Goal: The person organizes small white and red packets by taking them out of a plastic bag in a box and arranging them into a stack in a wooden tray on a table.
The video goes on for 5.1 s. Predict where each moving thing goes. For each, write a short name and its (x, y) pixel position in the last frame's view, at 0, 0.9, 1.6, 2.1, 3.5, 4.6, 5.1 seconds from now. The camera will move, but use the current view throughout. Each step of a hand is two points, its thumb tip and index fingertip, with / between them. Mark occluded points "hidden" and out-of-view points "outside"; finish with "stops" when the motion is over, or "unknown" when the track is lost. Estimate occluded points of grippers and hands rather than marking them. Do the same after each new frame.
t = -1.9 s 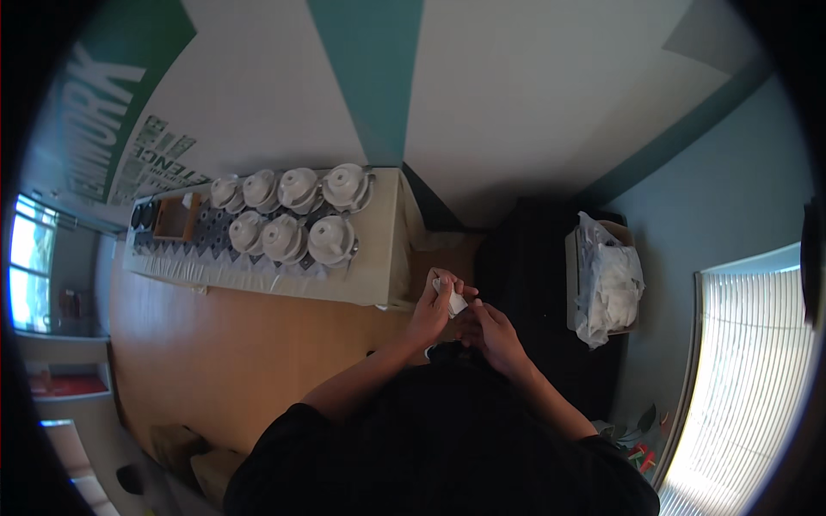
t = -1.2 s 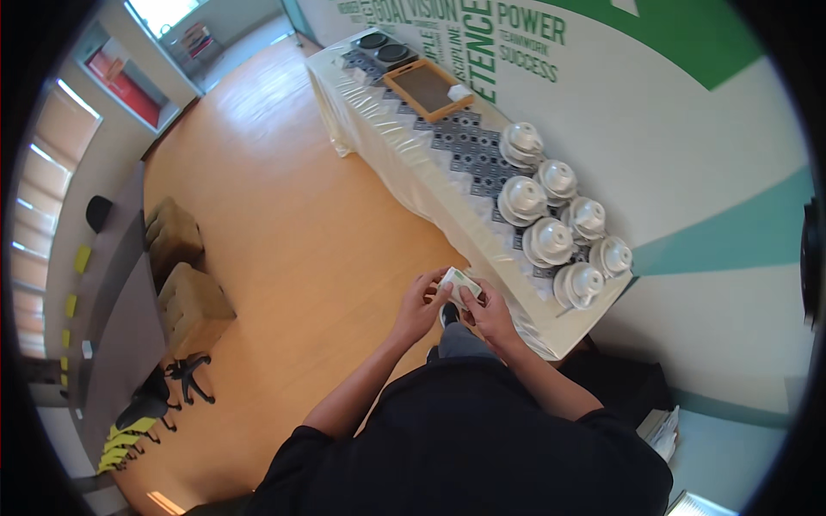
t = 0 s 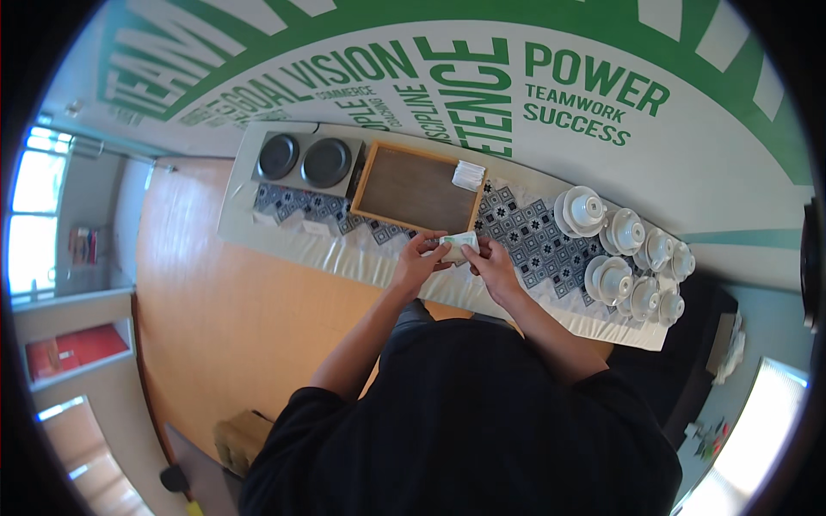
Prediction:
small stack of white packets: (458, 245) (458, 206) (466, 189) stops
left hand: (450, 249)/(448, 239) (451, 208)/(446, 197) (459, 197)/(456, 188) (455, 199)/(452, 189) (447, 213)/(442, 206) (531, 343)/(529, 339) (600, 391)/(599, 387)
right hand: (464, 248)/(467, 245) (461, 216)/(467, 202) (475, 198)/(475, 187) (476, 202)/(478, 188) (510, 259)/(518, 241) (521, 442)/(528, 439) (562, 452)/(563, 448)

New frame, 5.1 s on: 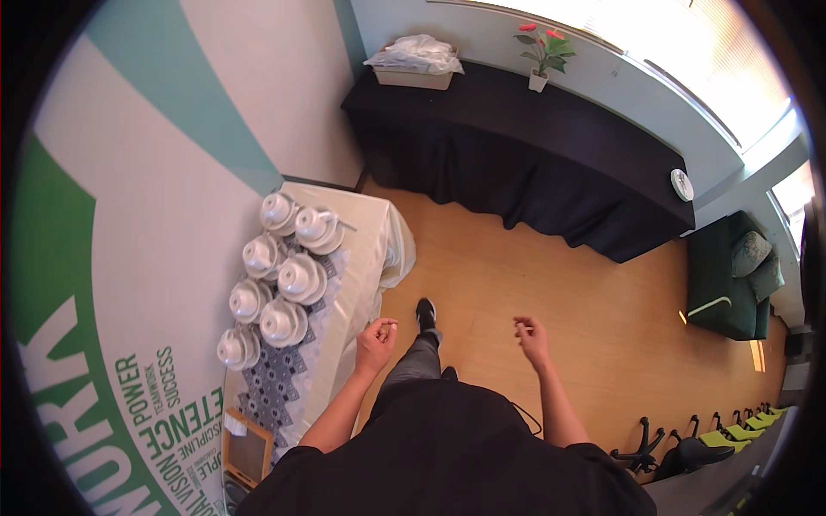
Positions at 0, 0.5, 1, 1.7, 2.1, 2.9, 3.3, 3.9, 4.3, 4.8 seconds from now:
left hand: (394, 326)/(392, 325) (409, 202)/(409, 201) (401, 138)/(400, 138) (407, 81)/(405, 78) (400, 68)/(400, 65) (400, 58)/(400, 56) (402, 56)/(402, 52) unknown
right hand: (519, 324)/(516, 319) (494, 226)/(491, 225) (478, 137)/(476, 137) (429, 49)/(428, 49) (427, 49)/(428, 46) (435, 52)/(433, 52) (435, 51)/(435, 51) (439, 51)/(439, 53) (439, 48)/(437, 48) (435, 55)/(432, 51)

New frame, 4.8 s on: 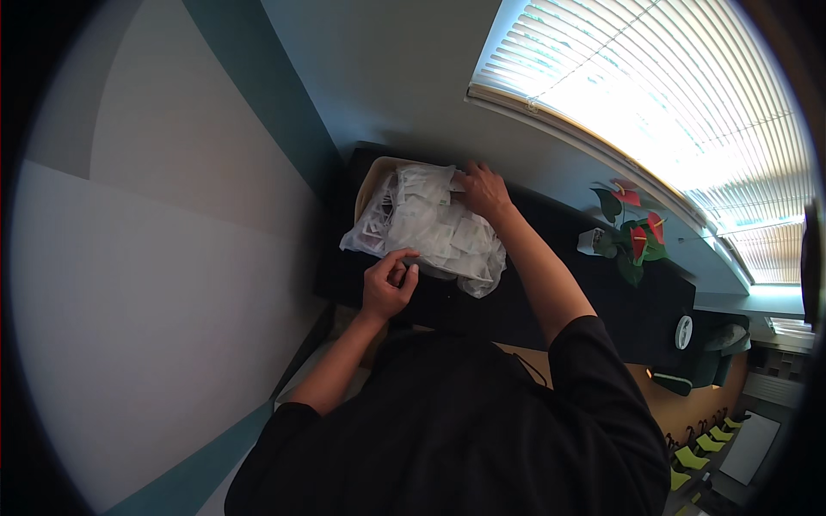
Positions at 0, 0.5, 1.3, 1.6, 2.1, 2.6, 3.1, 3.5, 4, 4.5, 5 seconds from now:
small stack of white packets: hidden hidden hidden hidden hidden (462, 181) (484, 176) (486, 191) (467, 212) (460, 219) (437, 223)
right hand: (459, 193)/(455, 180) (458, 199)/(457, 179) (464, 188)/(461, 182) (470, 191)/(465, 187) (472, 190)/(467, 184) (469, 192)/(466, 190) (478, 182)/(478, 169) (482, 192)/(479, 197) (479, 211)/(476, 224) (464, 211)/(460, 214) (462, 188)/(466, 177)

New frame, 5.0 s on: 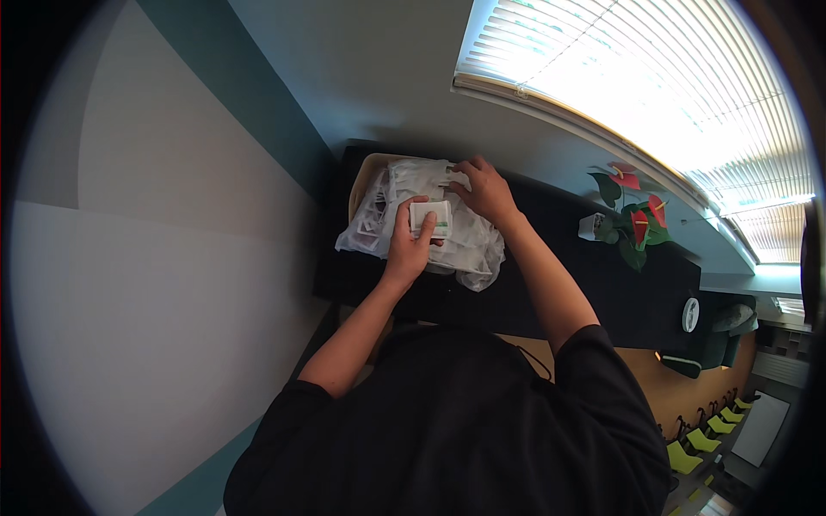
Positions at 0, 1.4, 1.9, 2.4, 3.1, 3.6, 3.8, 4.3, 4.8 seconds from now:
small stack of white packets: (431, 218) (436, 209) (414, 214) (417, 216) (417, 216) (418, 215) (418, 214) (425, 209) (433, 212)
left hand: (433, 214)/(428, 199) (421, 206)/(425, 194) (423, 215)/(411, 197) (421, 217)/(410, 200) (422, 218)/(410, 202) (422, 215)/(410, 200) (421, 214)/(411, 200) (416, 205)/(415, 194) (417, 205)/(426, 196)
right hand: (456, 181)/(459, 169) (455, 211)/(459, 213) (445, 199)/(452, 202) (466, 178)/(466, 179) (465, 181)/(466, 179) (464, 185)/(465, 181) (464, 179)/(466, 175) (457, 201)/(459, 202) (451, 216)/(461, 221)

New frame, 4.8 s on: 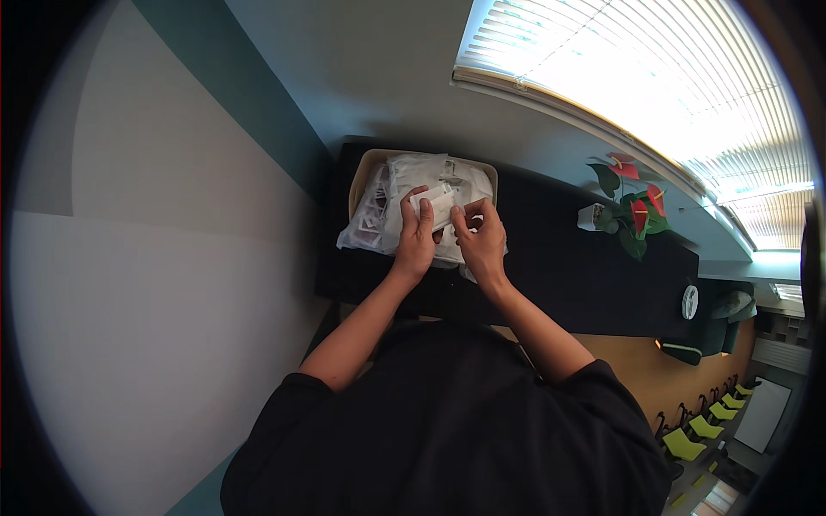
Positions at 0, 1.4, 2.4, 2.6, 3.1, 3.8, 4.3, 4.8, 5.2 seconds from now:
small stack of white packets: (435, 206) (520, 320) outside outside outside outside outside outside outside
left hand: (420, 200)/(428, 191) (502, 316)/(500, 298) outside outside outside outside outside outside outside
right hand: (453, 210)/(463, 215) (516, 336)/(507, 307) outside outside outside outside outside outside outside

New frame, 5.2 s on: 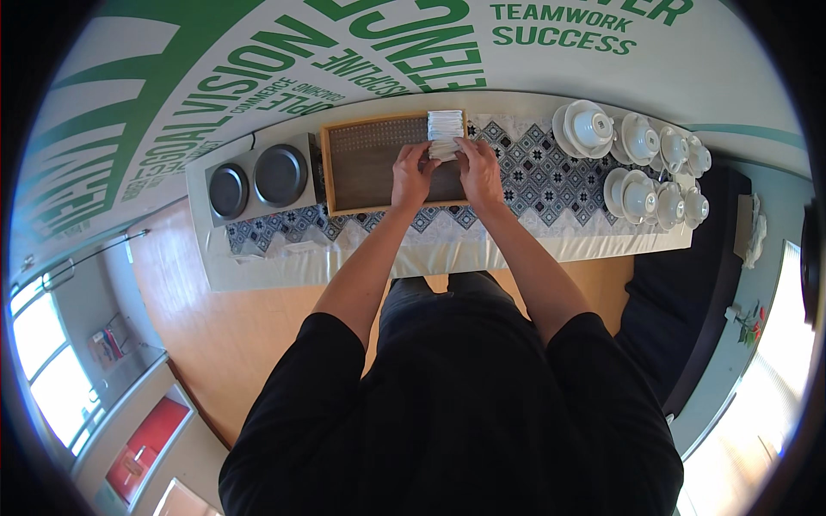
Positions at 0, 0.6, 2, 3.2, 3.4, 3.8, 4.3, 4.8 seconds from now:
left hand: (437, 161)/(432, 143) (442, 165)/(433, 142) (442, 168)/(429, 142) (400, 263)/(413, 260) (432, 266)/(445, 267) (492, 280)/(503, 280) (501, 275)/(504, 267) (563, 254)/(561, 246)
right hand: (462, 154)/(458, 137) (468, 163)/(464, 147) (464, 165)/(462, 133) (514, 343)/(512, 339) (505, 356)/(504, 353) (494, 381)/(493, 378) (543, 389)/(541, 385) (568, 379)/(563, 377)

